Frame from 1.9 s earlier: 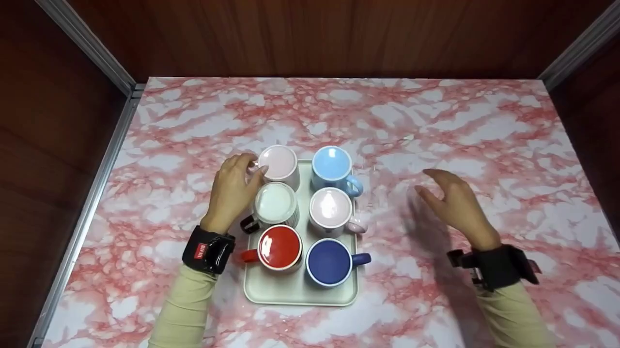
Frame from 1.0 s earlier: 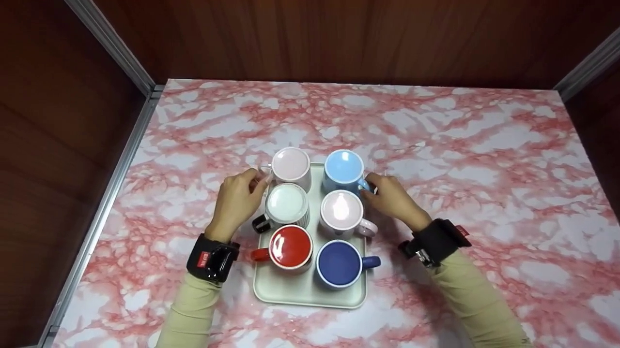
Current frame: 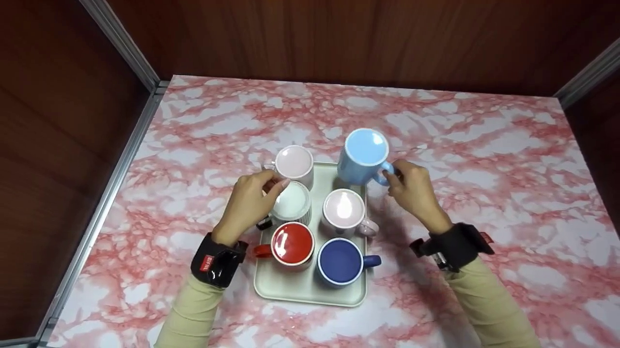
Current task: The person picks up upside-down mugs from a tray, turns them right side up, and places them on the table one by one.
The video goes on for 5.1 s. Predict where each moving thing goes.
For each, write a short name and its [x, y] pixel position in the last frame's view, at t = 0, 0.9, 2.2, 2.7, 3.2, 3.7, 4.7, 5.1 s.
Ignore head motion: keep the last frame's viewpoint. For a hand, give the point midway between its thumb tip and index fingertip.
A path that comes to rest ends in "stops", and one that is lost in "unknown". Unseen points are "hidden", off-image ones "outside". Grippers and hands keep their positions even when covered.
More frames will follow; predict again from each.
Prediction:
light blue mug: [363, 157] [379, 154] [277, 106] [238, 123] [257, 133] [264, 136] stops
left hand: [292, 180] [368, 191] [282, 137] [246, 143] [258, 150] [264, 153] [267, 154] [260, 149]
right hand: [390, 170] [399, 185] [417, 180] [421, 185] [420, 192] [416, 193] stops

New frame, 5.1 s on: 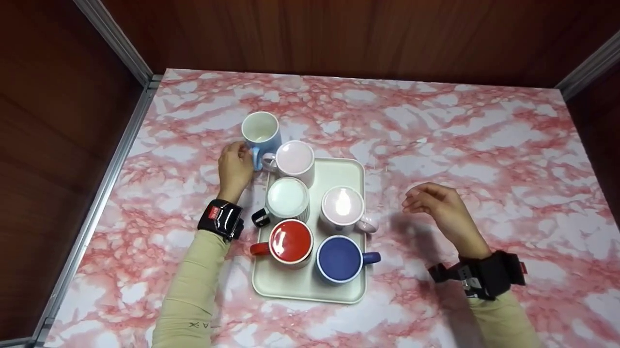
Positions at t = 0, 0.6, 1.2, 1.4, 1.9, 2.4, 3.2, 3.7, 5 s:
pale pink mug: [295, 161] [295, 161] [296, 162] [297, 163] [300, 164] [300, 165] [308, 161] [311, 137] [383, 151]
left hand: [256, 145] [277, 156] [279, 162] [281, 163] [284, 166] [285, 167] [289, 161] [292, 142] [348, 166]
right hand: [412, 191] [409, 202] [431, 216] [434, 219] [442, 219] [441, 222] [420, 215] [414, 208] [373, 194]

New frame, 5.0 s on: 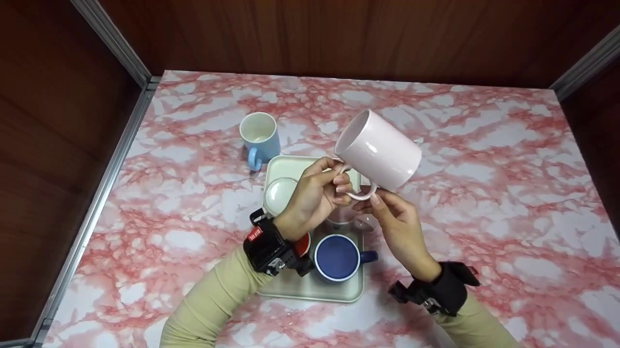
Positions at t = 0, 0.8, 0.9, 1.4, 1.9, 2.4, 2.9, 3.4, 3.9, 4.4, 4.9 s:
pale pink mug: [379, 150] [392, 152] [392, 150] [381, 142] [375, 142] [372, 132] [367, 120] [346, 124] [322, 126] [312, 128] [309, 128]
left hand: [345, 164] [360, 171] [361, 171] [358, 167] [341, 171] [284, 167] [251, 177] [244, 185] [244, 192] unknown
right hand: [370, 192] [386, 192] [388, 192] [388, 185] [390, 183] [388, 171] [382, 153] [361, 147] [341, 144] [330, 141] [325, 141]

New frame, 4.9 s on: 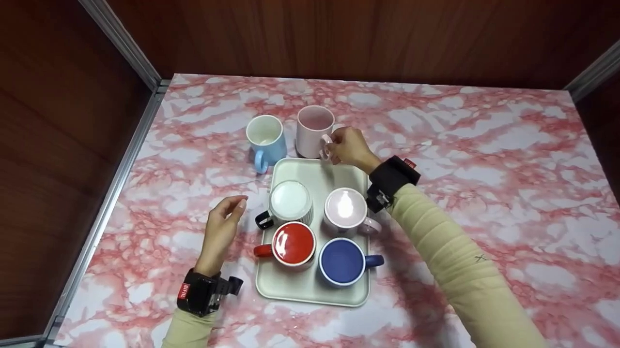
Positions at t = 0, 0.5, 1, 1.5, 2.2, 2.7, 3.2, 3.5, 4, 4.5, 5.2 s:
pale pink mug: [315, 131] [306, 132] stops
left hand: [250, 197] [252, 198] [253, 198] [253, 198] [252, 192] [268, 187] [306, 199] [320, 209] [332, 220] [332, 221] [322, 215]
right hand: [332, 144] [322, 151] [318, 161] [327, 165] [352, 162] [370, 176] [381, 198] [376, 210] [375, 223] [374, 220] [379, 219]

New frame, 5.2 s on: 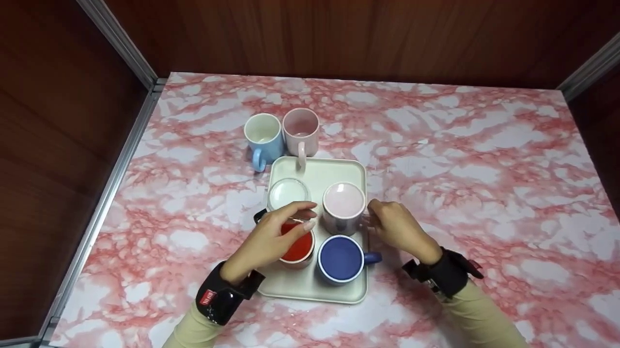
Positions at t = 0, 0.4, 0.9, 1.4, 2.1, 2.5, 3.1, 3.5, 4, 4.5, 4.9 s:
pale pink mug: [344, 207] [349, 198] [357, 175] [357, 170] [359, 171] [358, 174] [356, 176] [354, 173] [354, 171] [346, 156] [344, 145]
left hand: [321, 212] [316, 211] [339, 217] [355, 217] [351, 203] [352, 201] [355, 208] [353, 207] [353, 203] [348, 187] [348, 171]
right hand: [377, 217] [380, 207] [382, 197] [380, 198] [375, 202] [372, 203] [365, 206] [358, 210] [363, 212] [387, 207] [400, 208]

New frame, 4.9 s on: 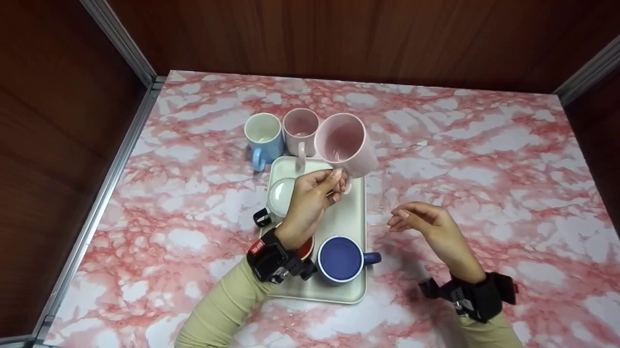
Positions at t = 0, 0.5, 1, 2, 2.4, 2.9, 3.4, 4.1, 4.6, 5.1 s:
pale pink mug: [346, 145] [342, 131] [341, 122] [340, 126] [338, 128] stops
left hand: [348, 172] [345, 157] [347, 144] [349, 142] [347, 142] [347, 141] [346, 142] [341, 152] [349, 144] [351, 145]
right hand: [400, 209] [417, 213] [424, 216] [433, 219] [432, 219] [436, 219] [441, 218] [440, 219] [440, 222] [429, 229]

